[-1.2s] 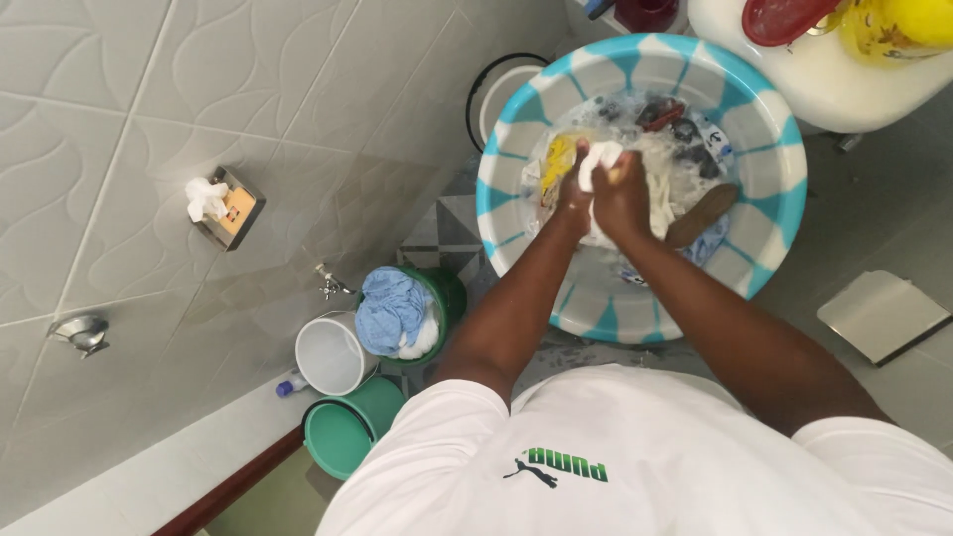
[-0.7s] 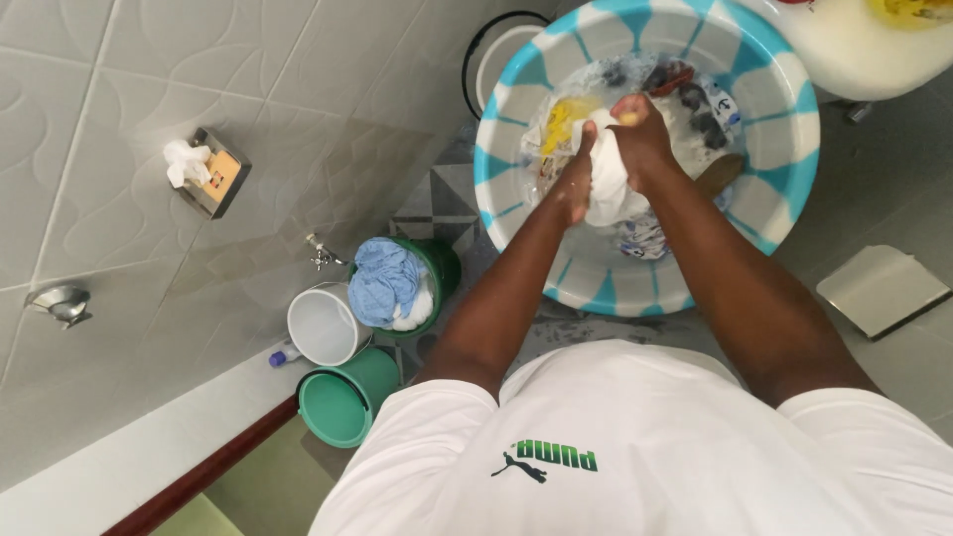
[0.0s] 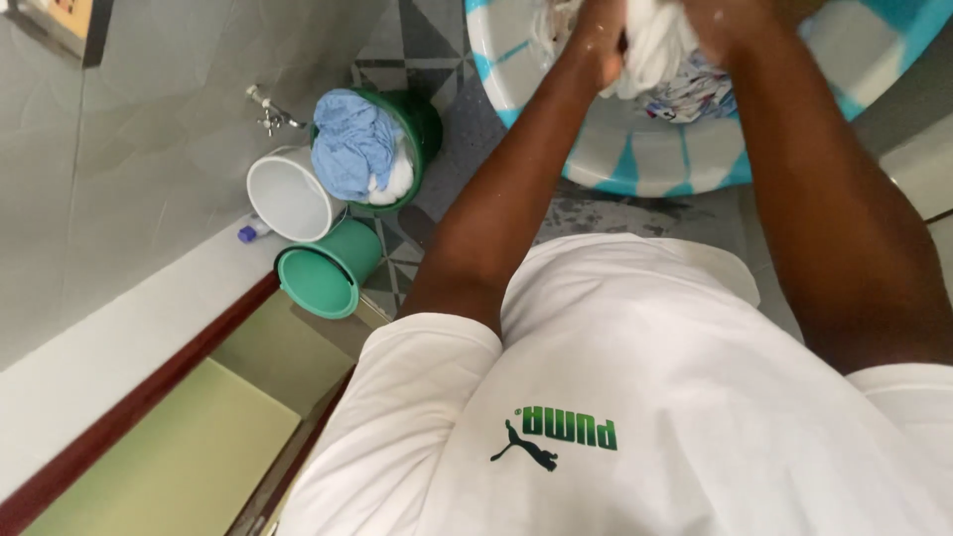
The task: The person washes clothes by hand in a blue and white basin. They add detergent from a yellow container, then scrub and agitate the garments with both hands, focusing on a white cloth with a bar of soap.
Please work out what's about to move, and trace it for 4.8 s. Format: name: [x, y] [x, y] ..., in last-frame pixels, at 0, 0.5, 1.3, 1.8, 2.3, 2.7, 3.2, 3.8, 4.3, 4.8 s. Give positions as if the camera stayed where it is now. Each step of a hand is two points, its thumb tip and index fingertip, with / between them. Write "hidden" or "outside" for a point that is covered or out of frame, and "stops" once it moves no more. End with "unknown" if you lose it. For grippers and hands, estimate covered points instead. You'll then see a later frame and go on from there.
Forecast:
white cloth: [652, 45] [702, 44] outside [752, 6] outside outside outside outside [762, 2] outside
small yellow soap bar: hidden hidden [714, 8] hidden hidden hidden outside outside outside outside
left hand: [658, 46]/[632, 26] [715, 40]/[698, 7] outside outside outside outside outside outside outside outside

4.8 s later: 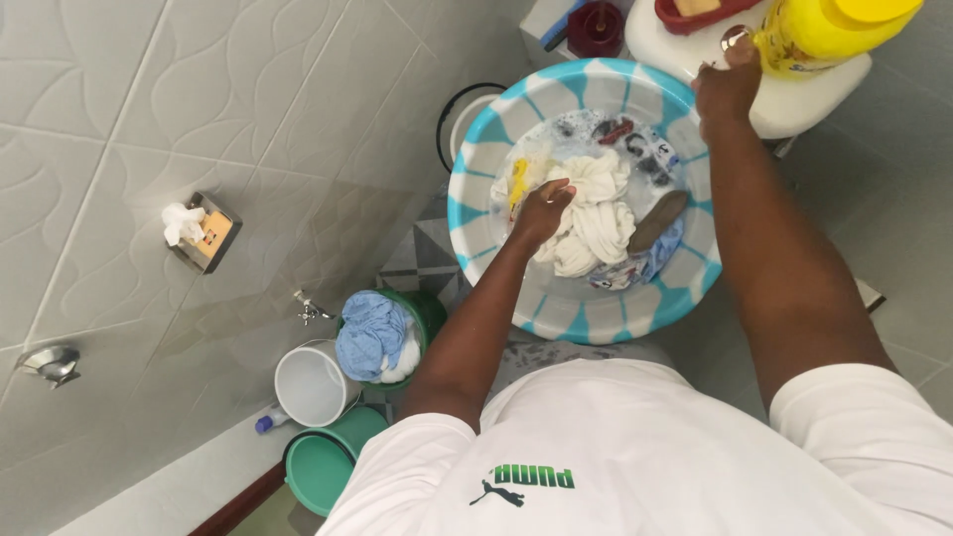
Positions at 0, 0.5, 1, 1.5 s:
left hand: [573, 191]/[567, 184] [564, 195]/[560, 185] [552, 210]/[547, 200] [460, 285]/[454, 270]
right hand: [705, 57]/[733, 32] [692, 10]/outside [682, 60]/[681, 39] [530, 236]/[523, 219]

